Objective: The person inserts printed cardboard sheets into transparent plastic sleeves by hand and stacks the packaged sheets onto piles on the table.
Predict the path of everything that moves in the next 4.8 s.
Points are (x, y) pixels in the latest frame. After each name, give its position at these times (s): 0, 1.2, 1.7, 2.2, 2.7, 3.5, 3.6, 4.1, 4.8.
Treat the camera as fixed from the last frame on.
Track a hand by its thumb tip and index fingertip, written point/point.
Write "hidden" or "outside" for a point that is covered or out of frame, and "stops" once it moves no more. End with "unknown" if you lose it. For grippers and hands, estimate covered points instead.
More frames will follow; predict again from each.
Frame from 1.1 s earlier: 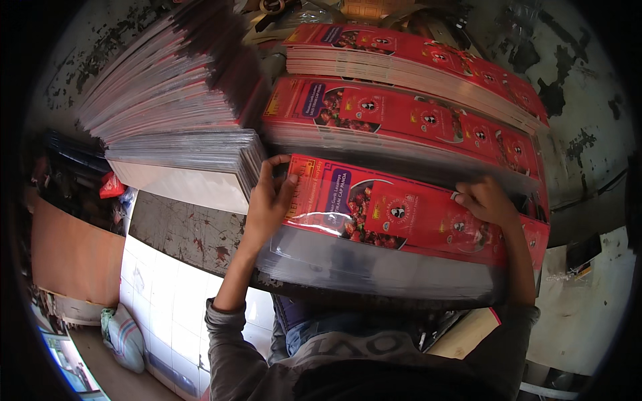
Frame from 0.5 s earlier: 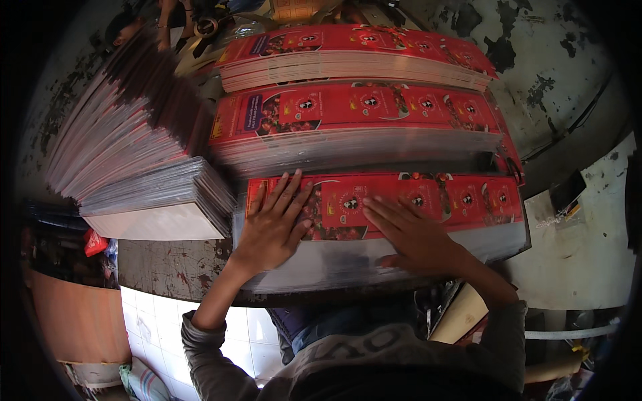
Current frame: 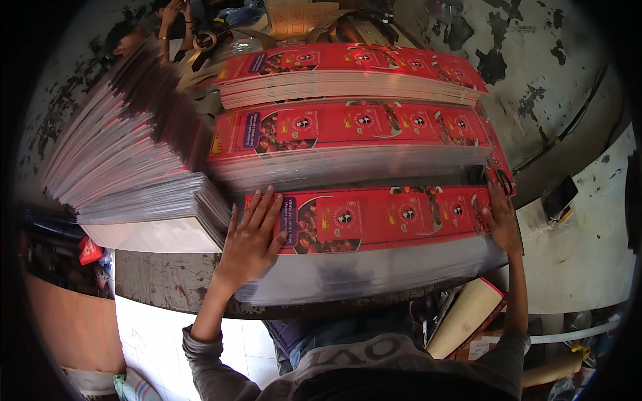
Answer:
red printed sheet in clear plastic sleeve: (376, 219) (362, 214) (358, 215) (362, 220) (360, 222) (364, 220) (370, 199) (347, 117) (345, 118)
left hand: (282, 234)/(278, 198) (274, 225)/(271, 195) (272, 210)/(264, 188) (276, 209)/(265, 199) (273, 205)/(264, 202) (259, 194)/(251, 193) (245, 167)/(233, 166) (294, 173)/(287, 122) (281, 163)/(292, 115)
right hand: (482, 209)/(490, 183) (470, 191)/(478, 175) (466, 182)/(477, 175) (465, 185)/(479, 179) (466, 186)/(478, 182) (478, 170)/(490, 174) (493, 149)/(504, 154) (405, 131)/(409, 109) (401, 161)/(405, 120)

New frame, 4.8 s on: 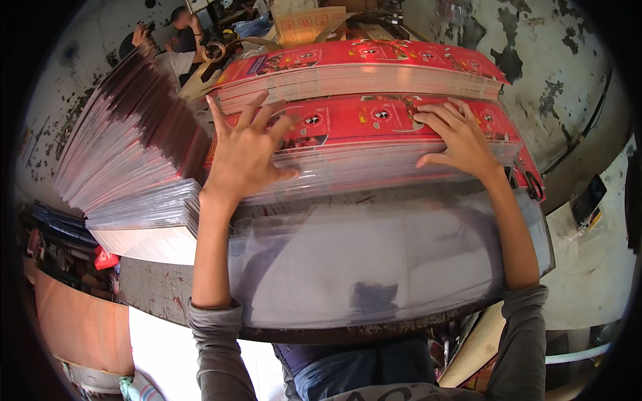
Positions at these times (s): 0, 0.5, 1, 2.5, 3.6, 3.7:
bundle of sleeved red printed sheets: (356, 128) (358, 124) (358, 122) (134, 263) (160, 242) (153, 247)
left hand: (285, 169)/(293, 116) (296, 158)/(304, 113) (298, 151)/(311, 116) (88, 312)/(81, 264) (99, 251)/(105, 247) (94, 256)/(100, 252)
right hand: (419, 164)/(421, 118) (419, 144)/(425, 115) (421, 137)/(411, 113) (130, 313)/(103, 285) (159, 277)/(136, 249) (167, 288)/(137, 256)

